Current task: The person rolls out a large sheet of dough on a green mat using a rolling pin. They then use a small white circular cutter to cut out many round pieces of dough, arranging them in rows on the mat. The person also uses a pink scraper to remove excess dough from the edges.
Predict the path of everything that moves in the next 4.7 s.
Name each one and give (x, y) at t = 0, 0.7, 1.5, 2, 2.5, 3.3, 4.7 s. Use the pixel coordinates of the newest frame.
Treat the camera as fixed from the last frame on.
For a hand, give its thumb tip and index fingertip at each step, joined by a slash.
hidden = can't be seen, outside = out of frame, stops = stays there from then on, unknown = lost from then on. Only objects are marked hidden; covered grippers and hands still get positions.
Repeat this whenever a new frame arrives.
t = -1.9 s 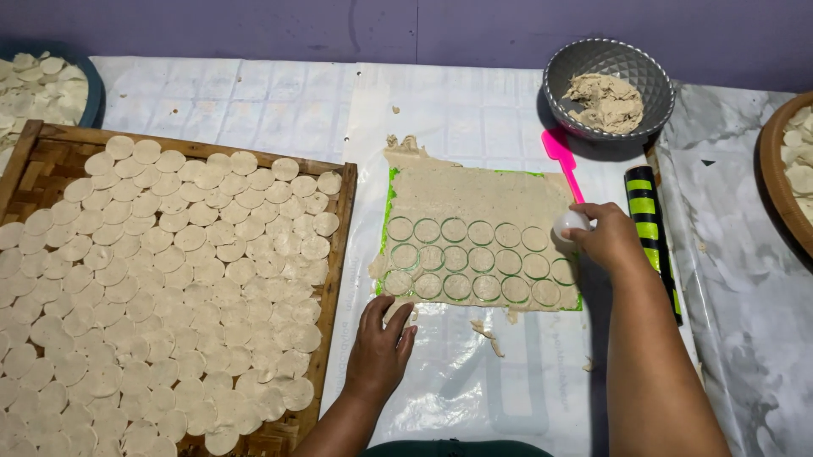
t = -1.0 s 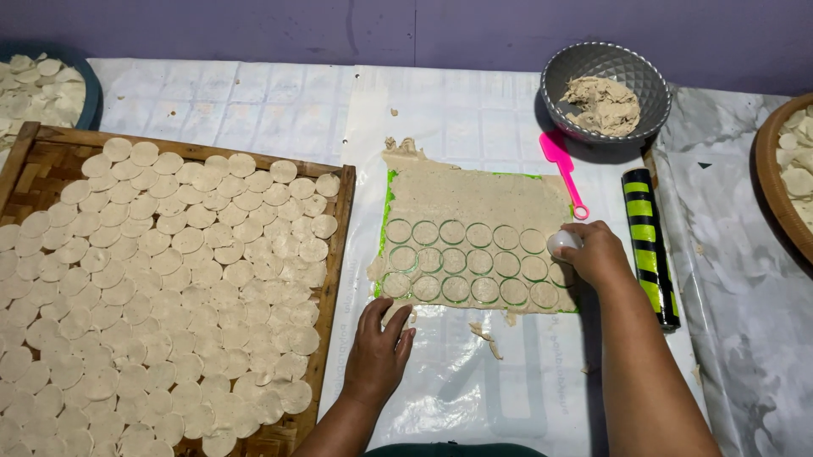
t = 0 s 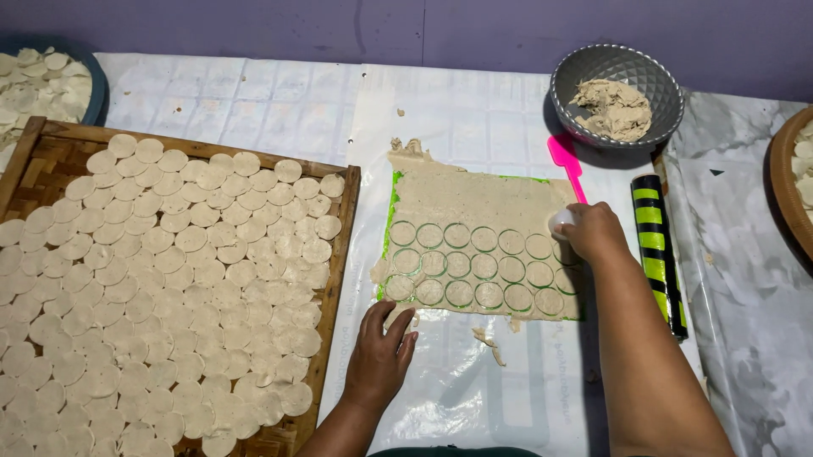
small white round cutter: (561, 223) (537, 217) (533, 220) (512, 214) (507, 216) (482, 212) (456, 209)
right hand: (561, 227)/(573, 205) (534, 224)/(546, 200) (529, 224)/(541, 202) (508, 222)/(520, 199) (503, 222)/(514, 200) (478, 220)/(488, 196) (453, 220)/(461, 198)

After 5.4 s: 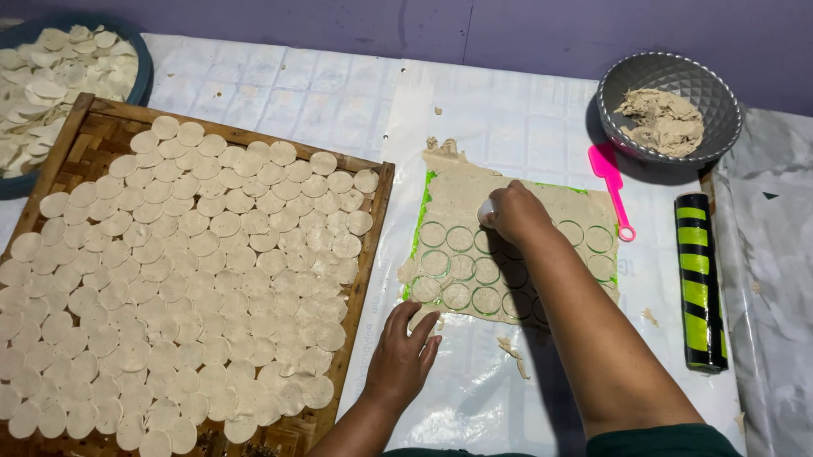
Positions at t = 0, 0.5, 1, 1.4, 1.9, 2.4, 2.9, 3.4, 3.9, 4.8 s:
small white round cutter: (488, 212) (462, 211) (462, 213) (463, 212) (435, 207) (438, 210) (458, 178) (451, 185) (468, 170) (477, 188)
right hand: (486, 221)/(492, 201) (462, 219)/(467, 197) (462, 223)/(465, 204) (464, 220)/(467, 200) (438, 218)/(434, 193) (439, 220)/(434, 199) (454, 187)/(458, 162) (452, 194)/(449, 175) (465, 179)/(468, 154) (478, 198)/(477, 175)

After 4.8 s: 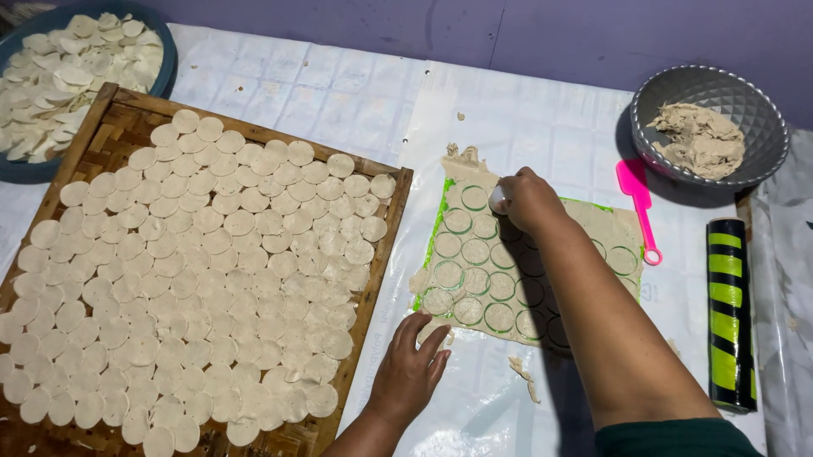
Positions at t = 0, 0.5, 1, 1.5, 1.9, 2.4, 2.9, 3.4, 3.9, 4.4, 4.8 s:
small white round cutter: (499, 199) (534, 200) (531, 207) (558, 202) (563, 214) (567, 211) (592, 219) (591, 218) (644, 208) (624, 223) (623, 227)
right hand: (500, 209)/(500, 186) (531, 207)/(535, 181) (529, 215)/(531, 190) (553, 211)/(560, 186) (561, 219)/(568, 194) (565, 217)/(572, 191) (587, 227)/(596, 200) (585, 228)/(595, 200) (641, 215)/(654, 190) (619, 232)/(629, 206) (618, 233)/(630, 206)

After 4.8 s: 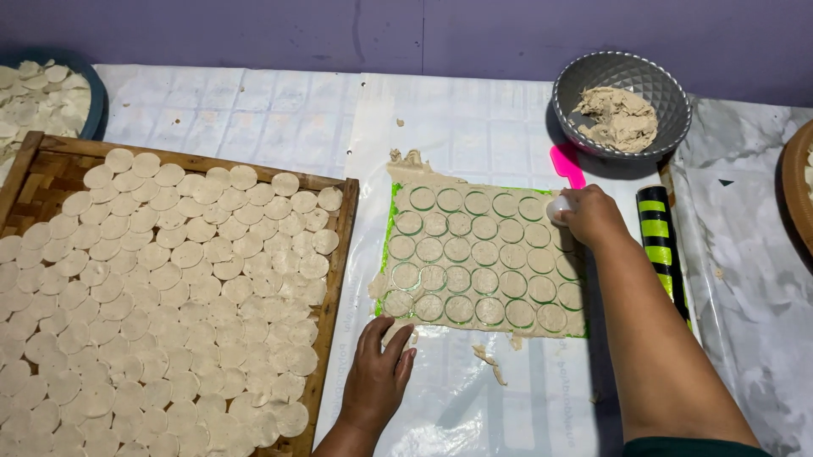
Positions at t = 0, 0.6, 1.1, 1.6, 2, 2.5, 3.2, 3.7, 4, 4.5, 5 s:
small white round cutter: (559, 209) (502, 169) (514, 168) stops
clump of excess dough scraps: hidden hidden (403, 169) (468, 153) (460, 172) (404, 190) (378, 218) (393, 229) (412, 304) (465, 353) (440, 324)
left hand: (413, 349)/(409, 326) (414, 349)/(410, 325) (414, 351)/(411, 325) (416, 348)/(411, 323) (416, 349)/(411, 324) (414, 347)/(411, 322) (400, 345)/(408, 319) (404, 348)/(412, 321) (408, 341)/(397, 314) (409, 343)/(410, 324) (428, 344)/(423, 323)
right hand: (557, 216)/(565, 190) (492, 176)/(513, 152) (409, 178)/(409, 136) (480, 149)/(479, 145) (472, 174)/(468, 167) (406, 199)/(408, 183) (382, 221)/(379, 206) (392, 240)/(396, 230) (418, 304)/(422, 285) (471, 365)/(475, 344) (452, 330)/(452, 319)

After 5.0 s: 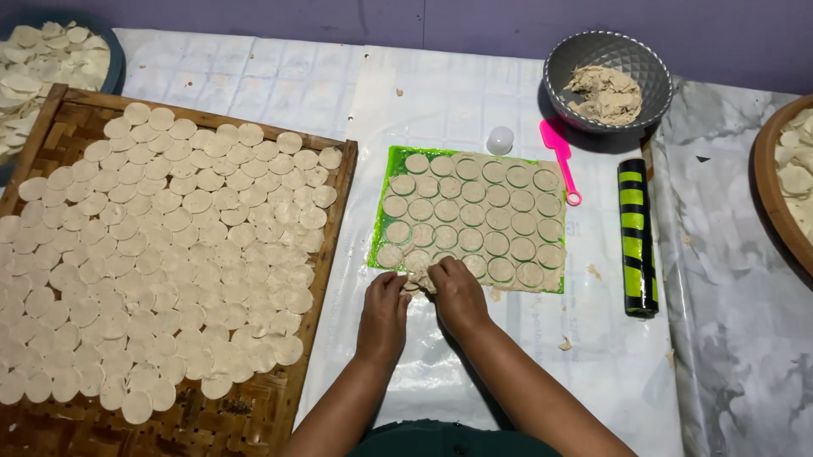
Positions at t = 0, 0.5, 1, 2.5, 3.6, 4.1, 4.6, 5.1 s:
pink plastic scraper: (561, 156) (561, 156) (561, 156) (561, 156) (561, 156) (560, 146) (556, 133) (556, 133)
clump of excess dough scraps: (420, 281) (483, 304) (460, 292) (556, 286) (554, 246) (565, 195) (552, 219) (552, 194)
left hand: (408, 297)/(404, 277) (418, 303)/(419, 287) (445, 307)/(445, 275) (378, 264)/(370, 270) stops
right hand: (431, 287)/(432, 275) (483, 311)/(496, 286) (477, 298)/(467, 280) (566, 294)/(573, 283) (570, 247)/(572, 235) (565, 198)/(566, 193) (561, 221)/(561, 214) (559, 196)/(558, 187)

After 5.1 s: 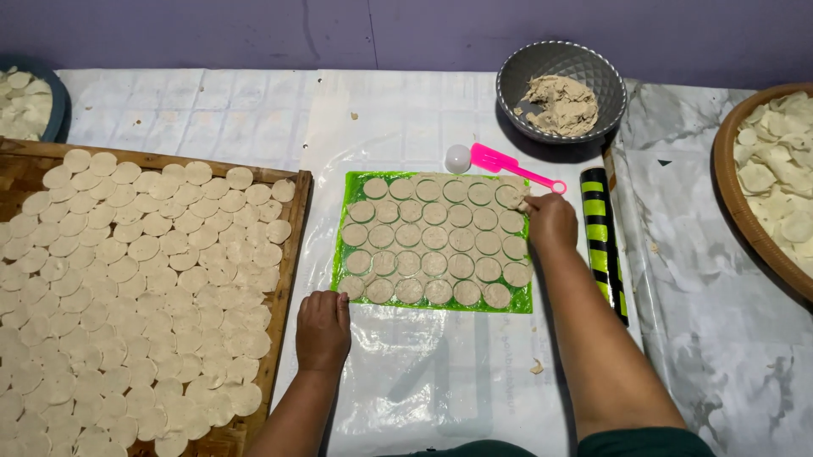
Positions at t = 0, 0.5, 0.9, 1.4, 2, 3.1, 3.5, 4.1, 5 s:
clump of excess dough scraps: (522, 203) (518, 186) (497, 174) (479, 167) (448, 170) (419, 197) (505, 232) (555, 219) (560, 237)
right hand: (530, 205)/(527, 196) (521, 190)/(526, 181) (503, 168)/(501, 162) (484, 167)/(484, 166) (456, 170)/(465, 166) (424, 189)/(429, 184) (515, 227)/(513, 223) (561, 241)/(561, 212) (535, 274)/(534, 263)

